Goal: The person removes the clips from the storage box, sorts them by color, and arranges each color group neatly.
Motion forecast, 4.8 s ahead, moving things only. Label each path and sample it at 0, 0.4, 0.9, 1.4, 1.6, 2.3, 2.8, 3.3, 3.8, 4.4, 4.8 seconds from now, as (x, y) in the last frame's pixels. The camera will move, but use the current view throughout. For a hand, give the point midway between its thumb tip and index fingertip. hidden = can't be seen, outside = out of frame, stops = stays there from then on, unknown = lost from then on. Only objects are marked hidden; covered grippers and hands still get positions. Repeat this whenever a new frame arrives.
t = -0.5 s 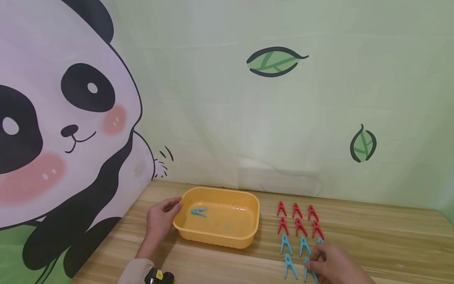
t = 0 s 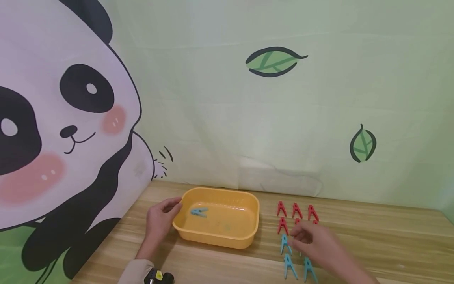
right hand: (280, 232) (247, 218) (221, 208) (207, 208) (205, 207) (198, 208) (199, 210) (200, 209) (197, 211) (202, 211) (198, 213)

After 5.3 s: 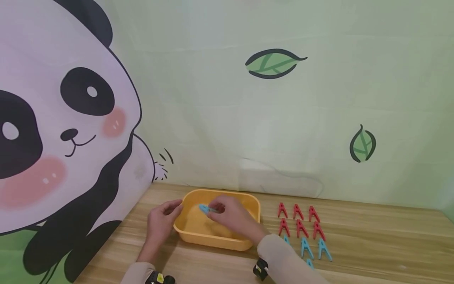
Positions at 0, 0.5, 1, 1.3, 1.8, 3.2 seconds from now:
blue plastic clip: (206, 209) (232, 213) (275, 227) (290, 234) (314, 249) hidden
right hand: (207, 206) (231, 211) (268, 224) (282, 230) (304, 245) unknown

